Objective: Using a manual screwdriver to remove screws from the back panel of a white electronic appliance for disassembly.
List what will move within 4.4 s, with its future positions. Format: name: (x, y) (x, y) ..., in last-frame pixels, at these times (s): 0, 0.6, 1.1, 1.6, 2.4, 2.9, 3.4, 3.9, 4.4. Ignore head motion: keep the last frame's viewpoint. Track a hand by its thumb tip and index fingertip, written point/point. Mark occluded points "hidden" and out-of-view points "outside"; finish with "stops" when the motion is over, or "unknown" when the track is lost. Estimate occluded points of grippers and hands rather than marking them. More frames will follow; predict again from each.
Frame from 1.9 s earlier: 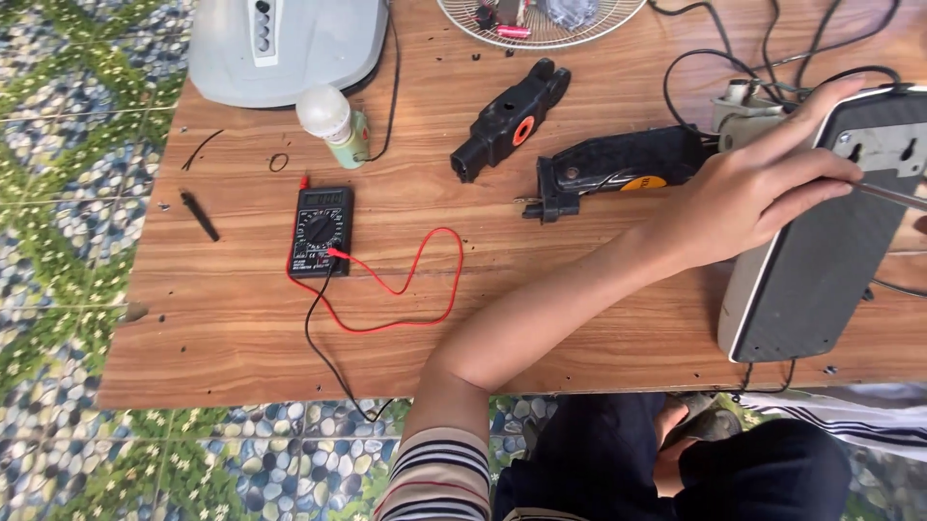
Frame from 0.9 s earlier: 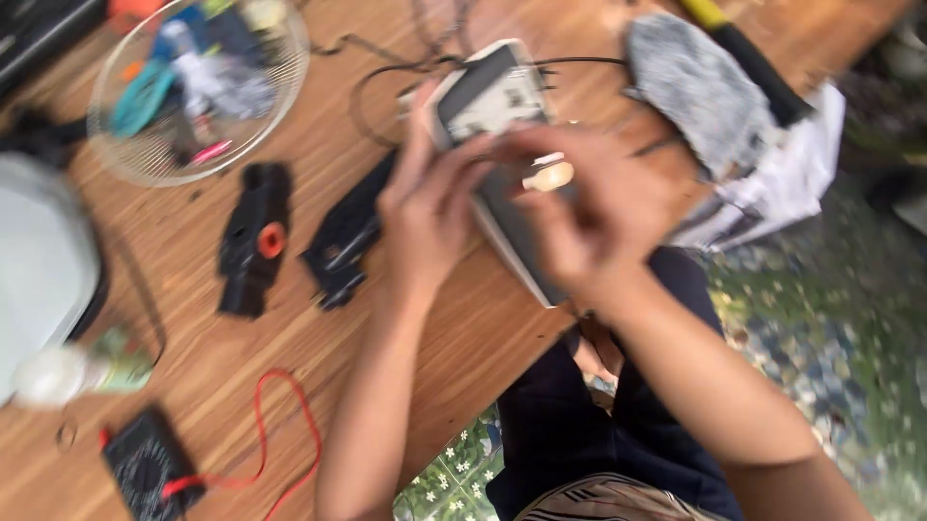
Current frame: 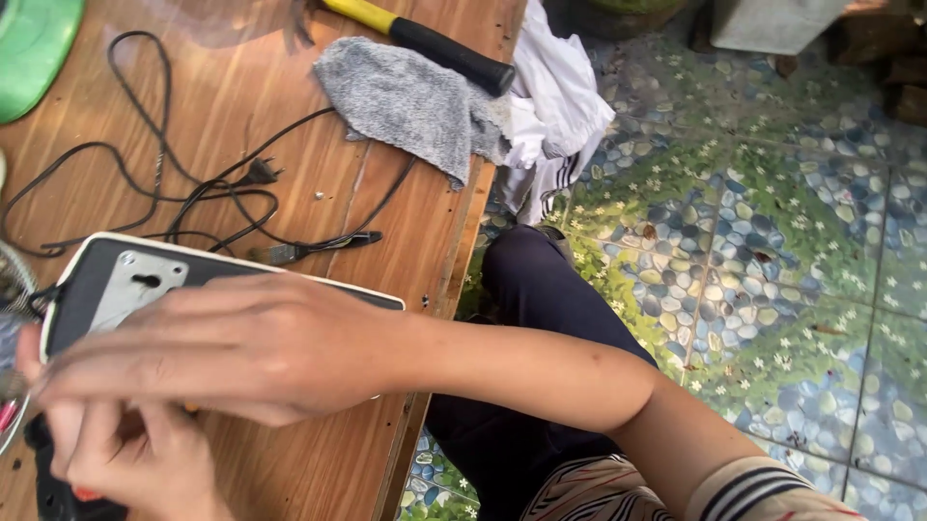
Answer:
clear-handled screwdriver: (157, 369) (81, 400) (213, 332) (261, 302) hidden hidden (283, 272) (214, 349) (85, 491)
white appliance with black back panel: (188, 282) (192, 332) (218, 341) (207, 355) (224, 375) (232, 367) (231, 358) (165, 308) (165, 309)
left hand: (144, 381)/(152, 376) (165, 361)/(150, 352) (189, 350)/(169, 347) (189, 362)/(159, 357) (188, 376)/(180, 363) (191, 368)/(178, 350) (188, 367)/(172, 352) (158, 367)/(142, 345) (164, 376)/(148, 361)
right hand: (166, 377)/(114, 349) (98, 415)/(82, 383) (230, 331)/(219, 288) (277, 301)/(262, 265) unknown

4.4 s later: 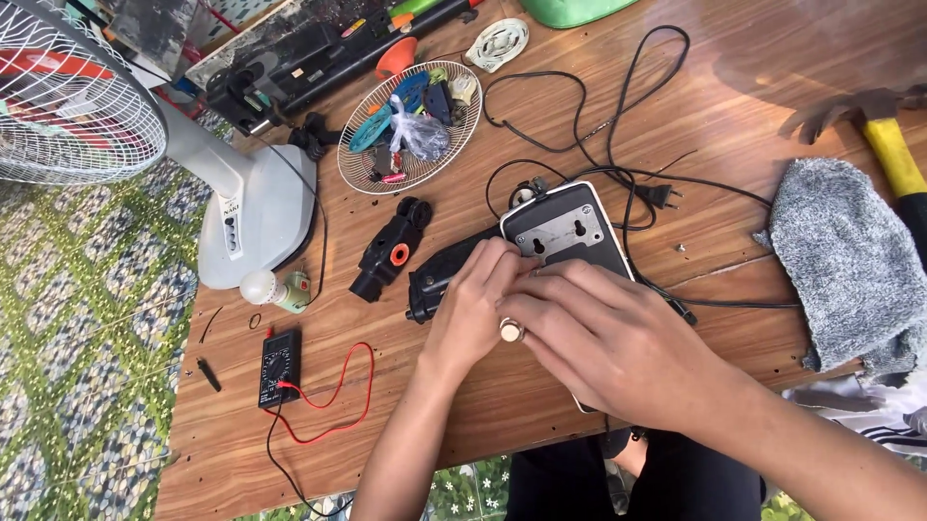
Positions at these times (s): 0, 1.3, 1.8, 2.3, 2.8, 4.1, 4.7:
clear-handled screwdriver: (511, 327) (579, 294) (597, 275) (584, 243) hidden (606, 290) (577, 290)
white appliance with black back panel: (572, 253) (566, 310) (566, 305) (569, 308) (573, 307) (574, 288) (568, 288)
left hand: (530, 283)/(533, 267) (535, 288)/(531, 270) (539, 263)/(538, 259) (553, 268)/(553, 252) (560, 264)/(561, 253) (548, 277)/(546, 250) (548, 275)/(545, 247)
right hand: (527, 340)/(509, 303) (596, 300)/(602, 278) (611, 296)/(592, 253) (613, 270)/(589, 247) unknown

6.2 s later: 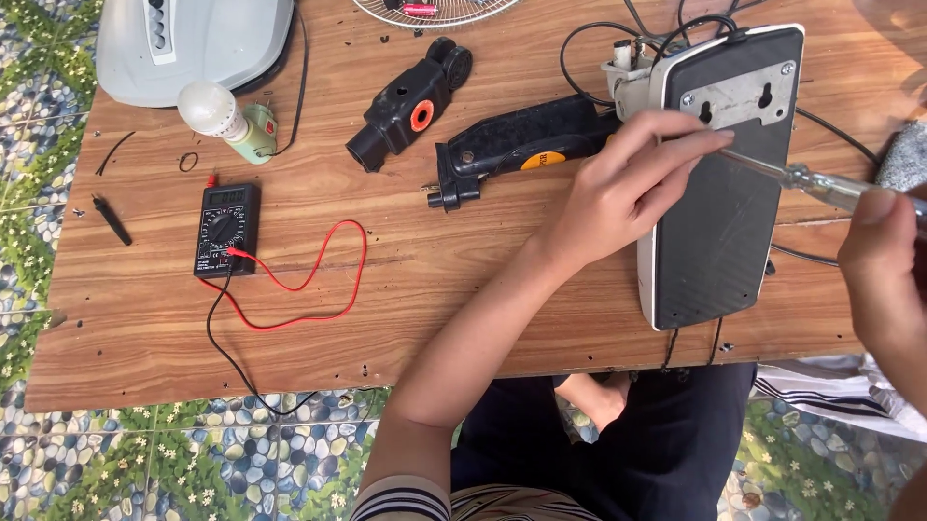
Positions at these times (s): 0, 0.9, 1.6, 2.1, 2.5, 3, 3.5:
clear-handled screwdriver: (823, 185) (849, 174) (839, 196) (800, 195) (816, 187) (816, 184) (815, 178)
left hand: (691, 158)/(723, 134) (713, 154)/(717, 133) (718, 162)/(726, 145) (719, 163)/(725, 149) (719, 159)/(723, 149) stops
right hand: (884, 196)/(861, 241) outside/(926, 180) (837, 209)/(873, 178) (831, 220)/(842, 201) (795, 207)/(868, 219) (788, 197)/(863, 206) (803, 191)/(863, 196)

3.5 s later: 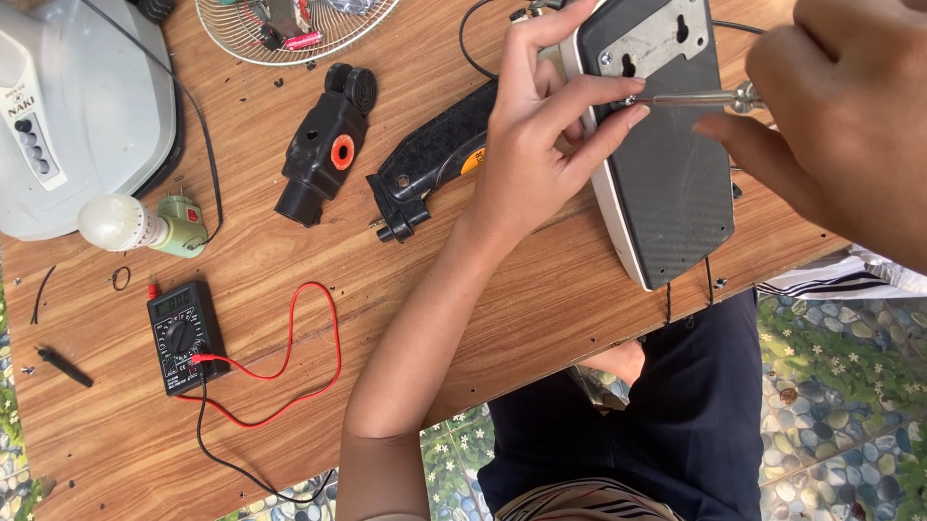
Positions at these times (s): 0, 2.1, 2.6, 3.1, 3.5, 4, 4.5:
clear-handled screwdriver: (739, 98) hidden hidden (689, 73) (671, 100) stops
white appliance with black back panel: (659, 142) (649, 145) (644, 153) (653, 134) (654, 140) stops
long silver screw: (629, 100) (630, 102) (624, 107) (617, 111) stops

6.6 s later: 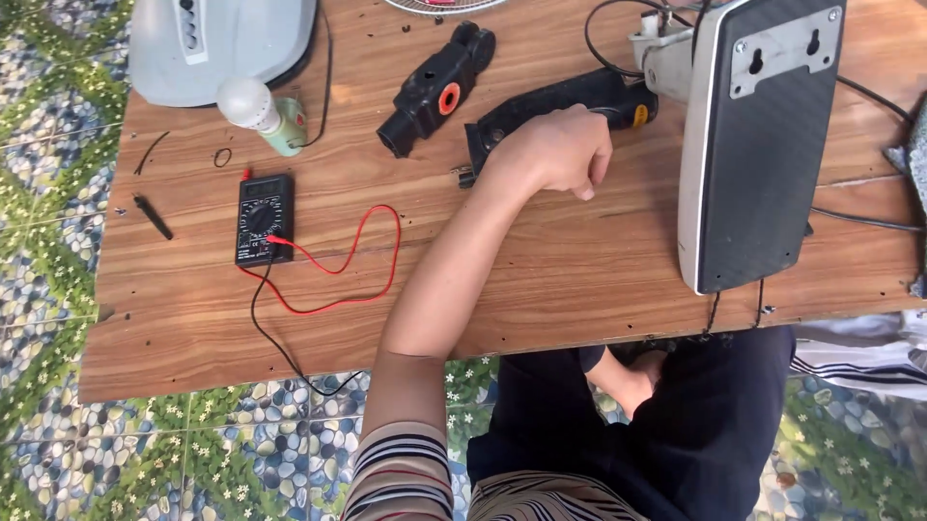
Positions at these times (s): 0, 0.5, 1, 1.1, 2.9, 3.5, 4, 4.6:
clear-handled screwdriver: hidden outside (820, 62) (815, 64) (901, 92) (905, 81) (844, 59) (903, 70)
white appliance with black back panel: (756, 148) (765, 163) (765, 155) (763, 156) (771, 169) (778, 160) (749, 169) (755, 165)
left hand: (578, 196)/(593, 181) (765, 156)/outside (752, 121)/(763, 8) (752, 122)/(761, 12) (783, 78)/(809, 52) (796, 80)/(823, 49) (773, 84)/(779, 54) (755, 107)/(795, 20)

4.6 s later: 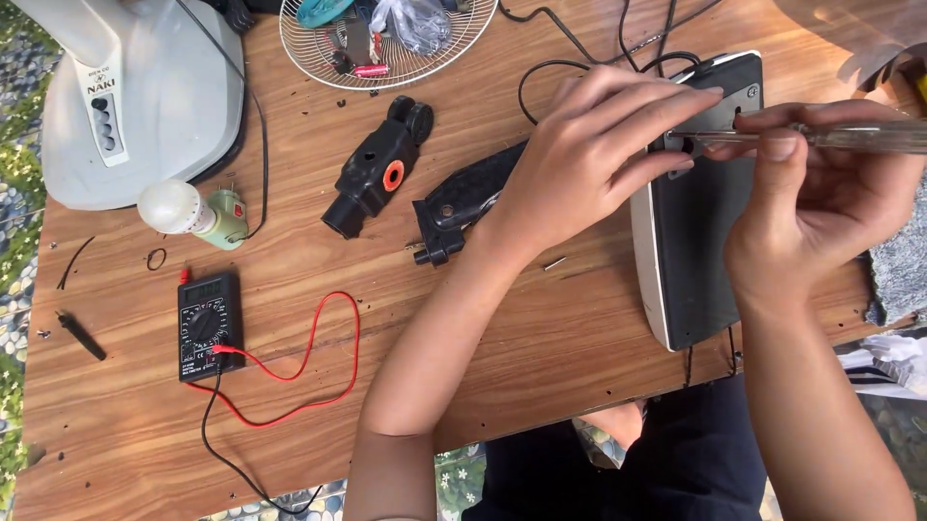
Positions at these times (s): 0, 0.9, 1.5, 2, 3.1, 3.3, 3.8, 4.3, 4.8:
clear-handled screwdriver: (811, 137) (795, 145) (699, 140) (754, 163) (780, 147) (783, 136) (776, 172) (782, 156) (800, 158)
white appliance with black back panel: (695, 210) (689, 209) (665, 244) (661, 218) (676, 216) (673, 216) (673, 211) (680, 211) (684, 206)
left hand: (687, 166)/(710, 96) (687, 143)/(710, 115) (681, 153)/(694, 131) (668, 177)/(679, 126) (679, 164)/(690, 134) (678, 163)/(689, 130) (658, 140)/(683, 128) (674, 158)/(691, 127) (675, 150)/(686, 137)
right hand: (781, 128)/(823, 121) (734, 137)/(763, 117) (713, 144)/(688, 132) (692, 138)/(714, 138) (695, 146)/(719, 136) (696, 127)/(725, 137) (706, 156)/(774, 99) (817, 159)/(808, 136) (847, 160)/(821, 181)

